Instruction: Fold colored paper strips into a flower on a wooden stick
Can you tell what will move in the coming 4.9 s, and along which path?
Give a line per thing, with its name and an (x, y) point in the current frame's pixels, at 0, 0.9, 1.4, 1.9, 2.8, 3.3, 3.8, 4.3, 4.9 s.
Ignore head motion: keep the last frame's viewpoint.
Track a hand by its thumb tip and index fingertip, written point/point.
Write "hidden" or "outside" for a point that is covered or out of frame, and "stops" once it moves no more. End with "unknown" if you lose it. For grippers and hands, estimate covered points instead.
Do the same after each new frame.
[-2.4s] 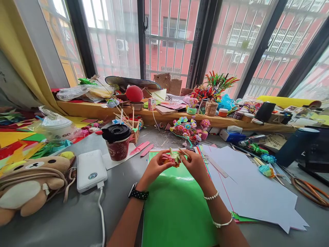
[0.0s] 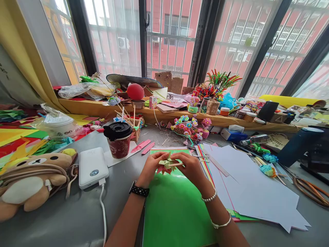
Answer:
multicolored paper flower: (168, 165) (174, 161) (173, 163) (172, 163) (170, 159) (172, 167) (175, 162) (174, 158) (173, 155)
thin wooden stick: (177, 164) (182, 155) (180, 157) (180, 155) (180, 156) (184, 155) (191, 150) (192, 150) (192, 147)
left hand: (169, 153)/(170, 157) (176, 159)/(176, 155) (176, 158)/(175, 154) (176, 158)/(176, 154) (171, 153)/(171, 149) (173, 156)/(175, 154) (173, 167)/(175, 148) (168, 155)/(171, 148) (174, 163)/(170, 142)
right hand: (175, 162)/(170, 161) (180, 157)/(175, 156) (180, 159)/(176, 159) (180, 159)/(175, 157) (177, 157)/(173, 153) (176, 165)/(174, 158) (181, 155)/(180, 156) (182, 154)/(182, 153) (180, 155)/(178, 151)

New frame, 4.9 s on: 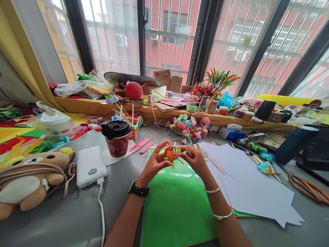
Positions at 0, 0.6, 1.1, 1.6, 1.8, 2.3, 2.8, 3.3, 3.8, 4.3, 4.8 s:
multicolored paper flower: (172, 154) (172, 155) (168, 154) (165, 155) (166, 157) (168, 161) (168, 162) (168, 157) stops
thin wooden stick: (191, 146) (190, 147) (187, 151) (183, 155) (186, 160) (190, 161) (190, 162) (185, 160) (190, 160) (190, 160) (189, 164)
left hand: (172, 162)/(169, 141) (175, 165)/(173, 145) (172, 162)/(171, 147) (173, 161)/(171, 151) (175, 164)/(173, 153) (176, 168)/(175, 159) (177, 170)/(177, 162) (174, 164)/(172, 153) (172, 160)/(172, 160) stops

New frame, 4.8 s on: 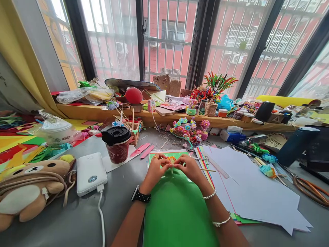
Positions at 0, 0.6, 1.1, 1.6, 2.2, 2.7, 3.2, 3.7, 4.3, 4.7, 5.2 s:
multicolored paper flower: (171, 161) (171, 160) (172, 161) (171, 162) (172, 162) (171, 156) (166, 157) stops
thin wooden stick: (190, 168) (190, 165) (192, 172) (192, 173) (191, 171) (187, 162) (181, 164) stops
left hand: (171, 164)/(172, 165) (170, 162)/(172, 163) (171, 165)/(173, 165) (172, 165)/(173, 166) (172, 165)/(173, 166) (157, 151)/(166, 149) (161, 152)/(168, 148) (159, 153)/(165, 145) (159, 153)/(166, 149) stops
right hand: (174, 165)/(174, 166) (173, 163)/(173, 165) (172, 164)/(174, 167) (174, 165)/(173, 169) (174, 164)/(174, 170) (176, 159)/(177, 163) (169, 166)/(170, 169) (168, 166)/(167, 167) (167, 168)/(166, 169) stops

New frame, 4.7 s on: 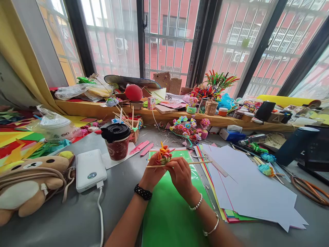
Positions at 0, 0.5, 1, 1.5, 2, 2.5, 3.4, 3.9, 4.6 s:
multicolored paper flower: (164, 155) (164, 155) (165, 155) (165, 155) (163, 156) (166, 157) (164, 160) (165, 163) (164, 160)
thin wooden stick: (179, 164) (179, 164) (180, 165) (180, 165) (180, 168) (180, 163) (174, 158) (175, 161) (177, 157)
left hand: (159, 151)/(166, 148) (160, 150)/(166, 147) (160, 151)/(167, 146) (161, 151)/(167, 149) (158, 149)/(164, 148) (161, 150)/(168, 149) (161, 149)/(168, 152) (164, 150)/(169, 157) (156, 147)/(167, 151)
right hand: (166, 166)/(166, 167) (166, 165)/(165, 167) (167, 165)/(166, 168) (168, 166)/(166, 169) (164, 169)/(166, 168) (166, 164)/(171, 162) (166, 165)/(169, 154) (167, 165)/(167, 153) (167, 164)/(169, 149)

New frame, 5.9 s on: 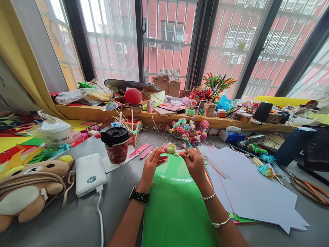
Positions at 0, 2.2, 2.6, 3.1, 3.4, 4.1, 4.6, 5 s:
multicolored paper flower: (170, 148) (175, 145) (175, 145) (170, 151) (168, 156) (169, 158) (173, 172) (175, 179)
thin wooden stick: (187, 152) (191, 150) (191, 150) (184, 156) (178, 160) (178, 161) (181, 159) (181, 163)
left hand: (161, 151)/(162, 149) (144, 186)/(177, 206) (169, 162)/(159, 161) (174, 163)/(174, 159) (170, 161)/(170, 161) (171, 161)/(170, 161) (170, 165)/(171, 167) (172, 171)/(171, 171)
right hand: (181, 153)/(181, 157) (185, 151)/(185, 154) (186, 151)/(185, 154) (180, 154)/(180, 160) (177, 158)/(176, 163) (176, 159)/(175, 163) (174, 165)/(173, 159) (174, 169)/(176, 170)

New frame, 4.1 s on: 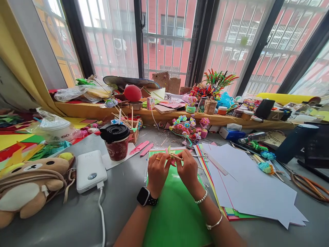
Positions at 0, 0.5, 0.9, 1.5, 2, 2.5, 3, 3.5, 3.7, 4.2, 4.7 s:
multicolored paper flower: (170, 155) (173, 169) (175, 176) (174, 177) (174, 175) (174, 174) (174, 172) (174, 170) (172, 168) (174, 170) (171, 168)
left hand: (171, 158)/(170, 158) (171, 162)/(171, 164) (173, 168)/(172, 168) (173, 169)/(172, 169) (174, 167)/(172, 166) (174, 165)/(171, 165) (173, 166)/(169, 166) (171, 164)/(170, 164) (171, 163)/(170, 162) (173, 164)/(172, 163) (169, 162)/(169, 161)
right hand: (177, 156)/(175, 161) (175, 162)/(173, 156) (174, 166)/(177, 167) (174, 167)/(177, 168) (175, 165)/(176, 167) (174, 164)/(175, 165) (175, 164)/(175, 165) (175, 162)/(174, 164) stops

